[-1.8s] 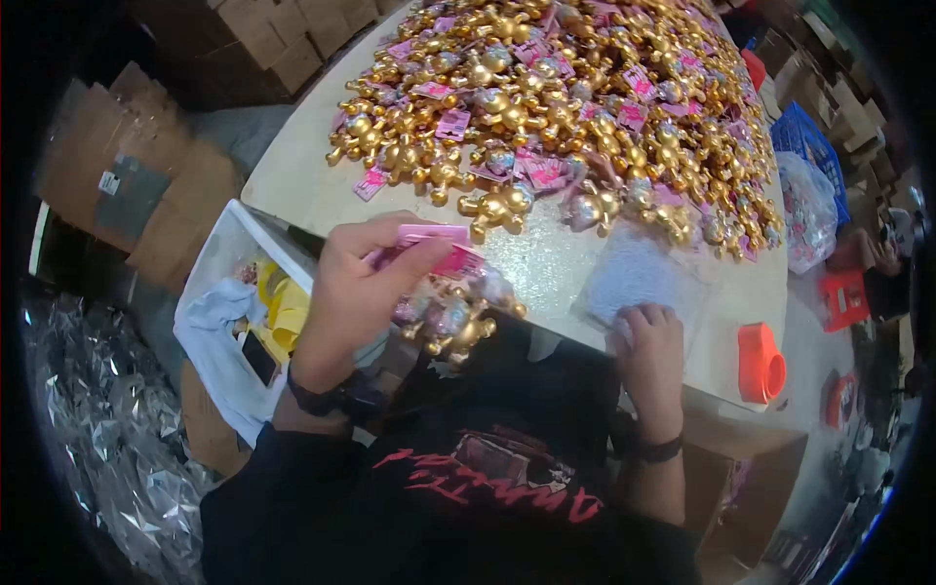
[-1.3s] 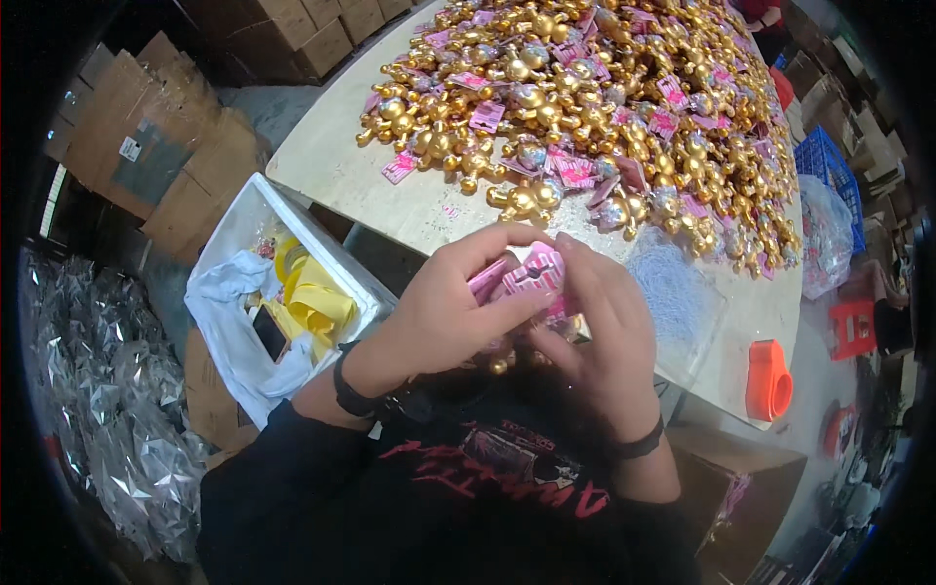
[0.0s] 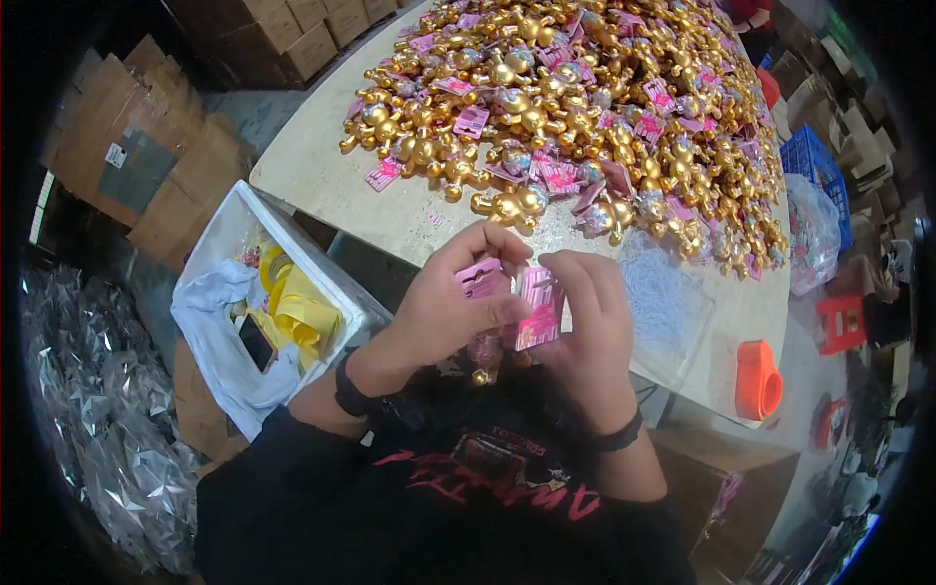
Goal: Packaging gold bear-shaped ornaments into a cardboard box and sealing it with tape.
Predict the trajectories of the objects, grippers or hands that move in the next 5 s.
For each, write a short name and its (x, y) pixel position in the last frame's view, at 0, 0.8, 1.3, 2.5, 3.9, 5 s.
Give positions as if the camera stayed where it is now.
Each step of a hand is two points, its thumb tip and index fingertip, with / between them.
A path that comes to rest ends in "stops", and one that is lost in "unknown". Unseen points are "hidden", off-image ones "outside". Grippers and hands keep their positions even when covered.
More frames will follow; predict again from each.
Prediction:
bunch of gold bear ornaments with pink tags: (505, 314) (516, 330) (528, 338) (490, 331) (483, 298) (475, 312)
gold bear ornament with pink tag: hidden hidden hidden hidden (751, 171) (771, 134)
left hand: (535, 315)/(525, 264) (545, 312)/(557, 235) (535, 286)/(554, 296) (470, 265)/(479, 300) (452, 235)/(459, 266) (453, 239)/(467, 276)
right hand: (518, 316)/(546, 258) (520, 346)/(525, 269) (559, 325)/(580, 256) (718, 193)/(726, 205) (749, 157)/(750, 164) (773, 97)/(773, 104)

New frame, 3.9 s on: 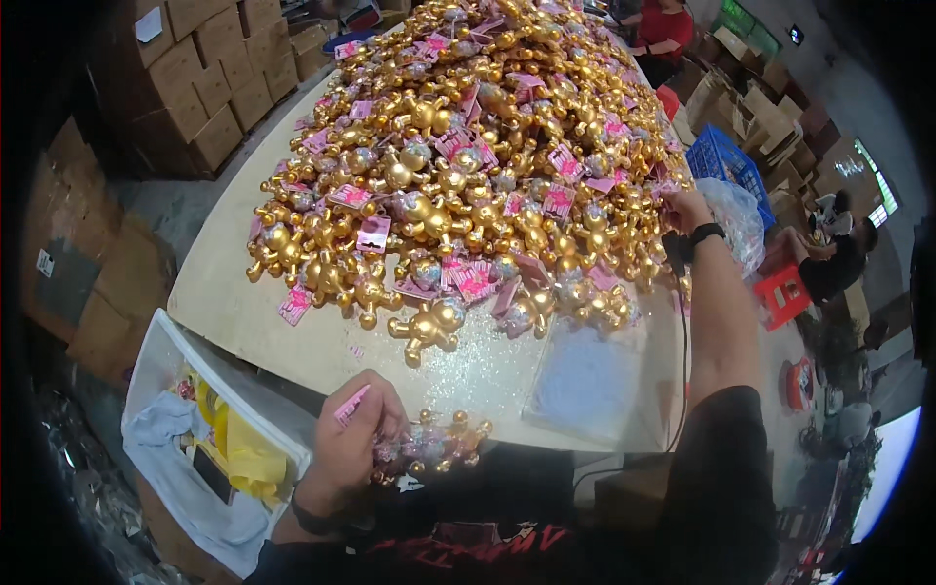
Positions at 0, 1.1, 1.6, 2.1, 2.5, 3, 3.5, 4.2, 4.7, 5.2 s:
bunch of gold bear ornaments with pink tags: (421, 442) (417, 462) (420, 466) (410, 557) (409, 453) (436, 478) (438, 477) (446, 474) (446, 454) (446, 452)
gold bear ornament with pink tag: (665, 205) (685, 171) (709, 127) (425, 477) (427, 430) hidden hidden hidden hidden hidden
left hand: (376, 388)/(391, 412) (378, 403)/(401, 430) (398, 409)/(403, 403) (464, 509)/(413, 400) (426, 445)/(415, 410) (444, 431)/(444, 393) (470, 454)/(466, 407) (488, 460)/(474, 419) (506, 465)/(472, 428) (502, 465)/(472, 427)
right hand: (662, 191)/(664, 198) (685, 132)/(684, 138) (736, 78)/(718, 78) (433, 477)/(406, 448) (440, 426)/(436, 400) (452, 471)/(416, 413) (452, 465)/(436, 410) (454, 455)/(431, 417) (450, 454)/(431, 432) (445, 456)/(428, 430)

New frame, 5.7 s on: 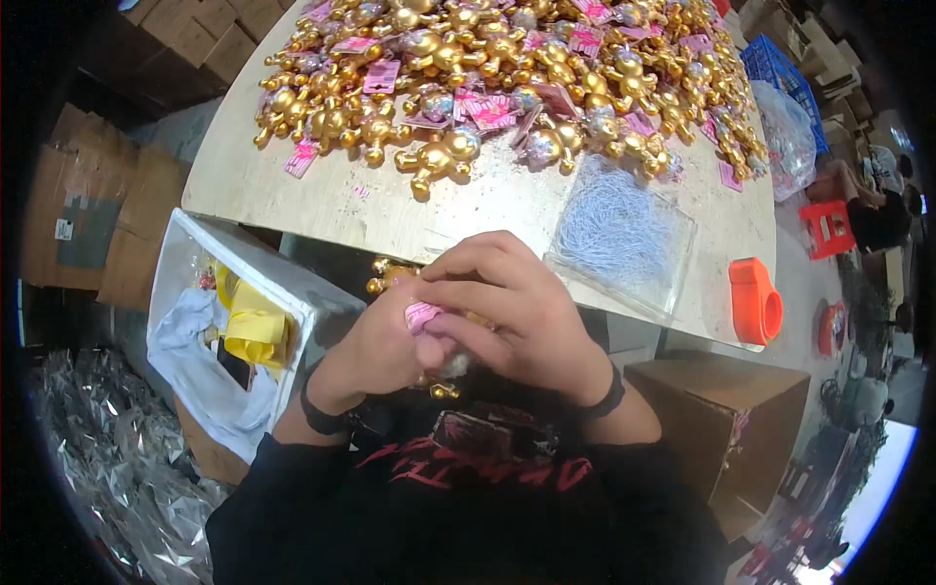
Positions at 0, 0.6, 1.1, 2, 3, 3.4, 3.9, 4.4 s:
bunch of gold bear ornaments with pink tags: (436, 333) (454, 340) (467, 328) (493, 325) (491, 330) (488, 330) (488, 328) (502, 325)
thin pale string tie: hidden hidden hidden hidden (536, 310) (516, 301) (514, 299) (499, 291)
left hand: (467, 343)/(478, 309) (469, 318)/(487, 329) (472, 289)/(478, 306) (520, 299)/(516, 303) (449, 267)/(529, 257) (437, 245)/(526, 255) (440, 238)/(527, 251) (506, 339)/(541, 249)
right hand: (444, 328)/(432, 295) (559, 286)/(577, 261) (602, 247)/(611, 243) (532, 321)/(535, 307) (508, 308)/(516, 293) (511, 308)/(521, 296) (507, 306)/(517, 294) (518, 312)/(519, 287)

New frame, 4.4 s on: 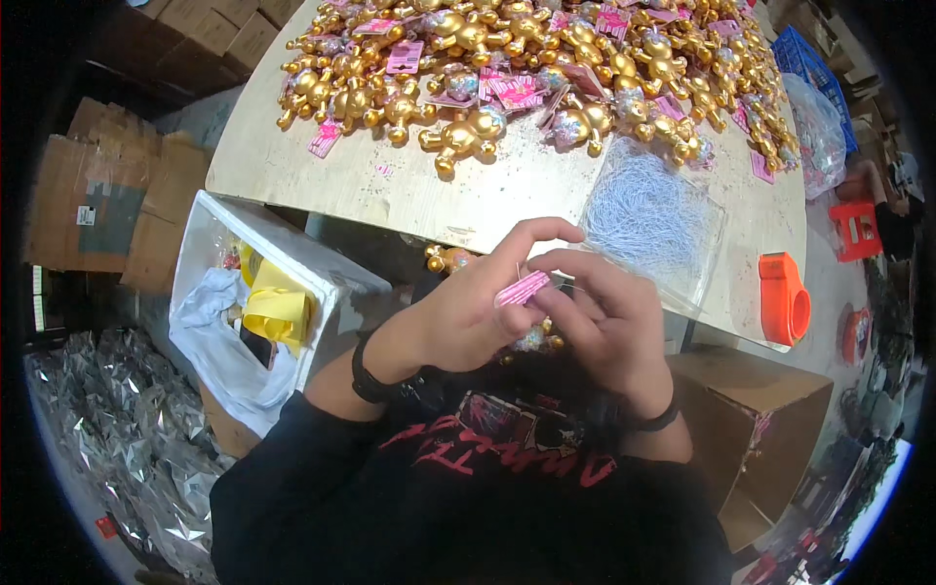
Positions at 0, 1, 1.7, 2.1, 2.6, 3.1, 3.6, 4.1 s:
bunch of gold bear ornaments with pink tags: (524, 307) (483, 307) (463, 301) (456, 308) (489, 310) (477, 305) (500, 308) (501, 308)
thin pale string tie: (522, 272) (490, 281) (447, 236) (479, 245) (520, 257) (525, 264) (538, 268) (544, 253)
left hand: (524, 319)/(567, 230) (461, 262)/(463, 254) (426, 208)/(431, 206) (450, 230)/(465, 230) (499, 246)/(503, 257) (478, 234)/(484, 248) (521, 256)/(522, 276) (530, 251)/(542, 270)
right hand: (541, 294)/(543, 268) (500, 307)/(507, 278) (467, 248)/(469, 249) (464, 258)/(461, 253) (544, 237)/(534, 206) (574, 255)/(565, 218) (555, 244)/(547, 209) (542, 246)/(534, 206)

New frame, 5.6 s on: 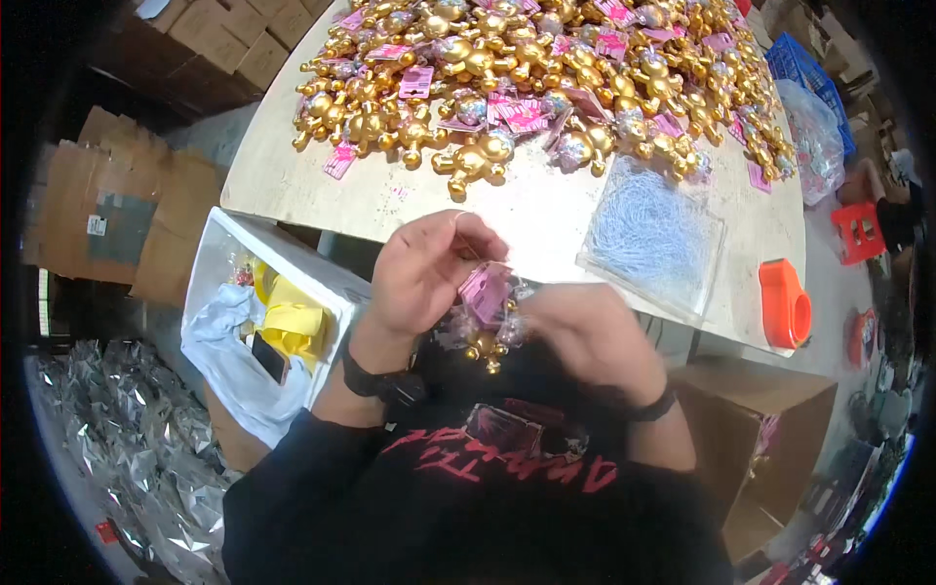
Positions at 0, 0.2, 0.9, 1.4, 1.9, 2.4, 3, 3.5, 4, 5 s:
bunch of gold bear ornaments with pink tags: (484, 310) (497, 333) (491, 334) (502, 330) (511, 330) (501, 315) (524, 349) (804, 410) (740, 457) (740, 457)
thin pale string tie: (483, 263) (486, 291) (501, 268) (521, 281) (519, 278) (517, 285) (549, 360) hidden hidden hidden
left hand: (447, 229)/(472, 259) (499, 292)/(516, 293) (494, 274)/(487, 313) (503, 285)/(501, 323) (510, 291)/(510, 298) (494, 291)/(500, 289) (555, 360)/(529, 355) unknown
right hand: (549, 310)/(537, 303) (515, 303)/(499, 290) (517, 303)/(512, 269) (532, 269)/(542, 287) (520, 276)/(514, 275) (667, 240)/(660, 246) (826, 460)/(809, 455) outside (667, 573)/(658, 556) (802, 450)/(817, 433)

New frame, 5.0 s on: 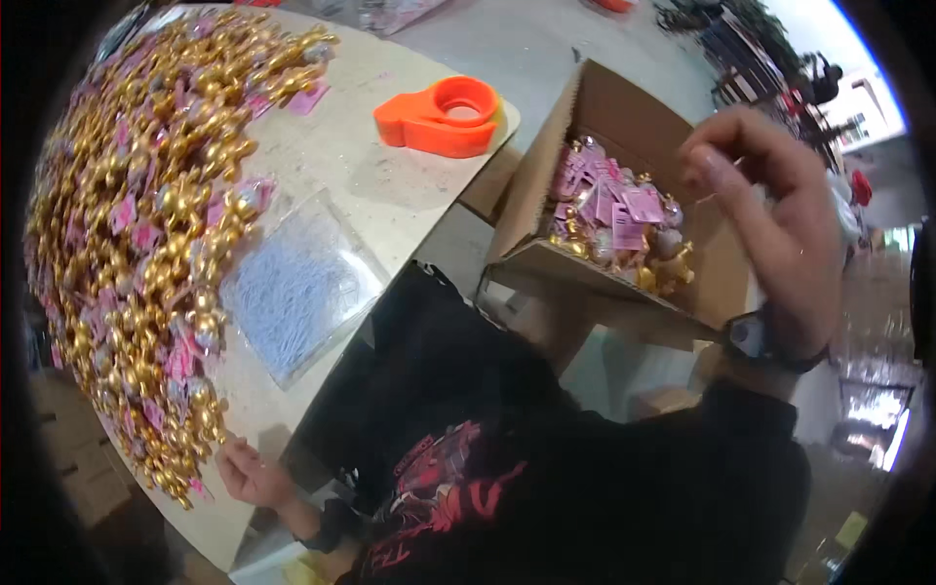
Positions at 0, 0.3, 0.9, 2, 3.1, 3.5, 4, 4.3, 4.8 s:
bunch of gold bear ornaments with pink tags: (626, 234) (626, 234) (622, 261) (577, 242) (626, 262) (626, 262) (626, 262) (626, 262) hidden
cardboard packing box: (629, 212) (629, 212) (634, 222) (642, 212) (601, 252) (589, 260) (595, 255) (601, 232) (596, 229)
left hand: (232, 438)/(241, 435) (454, 346)/(450, 295) (538, 296)/(542, 274) (553, 290)/(552, 268) (601, 284)/(606, 191) (592, 300)/(602, 213) (507, 341)/(539, 290) (539, 291)/(536, 245) (535, 232)/(514, 214)
right hand: (630, 195)/(630, 144) (583, 286)/(592, 211) (656, 275)/(677, 221) (593, 288)/(608, 191) (639, 278)/(669, 290) (624, 283)/(657, 297) (655, 303)/(654, 251) (690, 300)/(682, 253) (661, 264)/(662, 252)

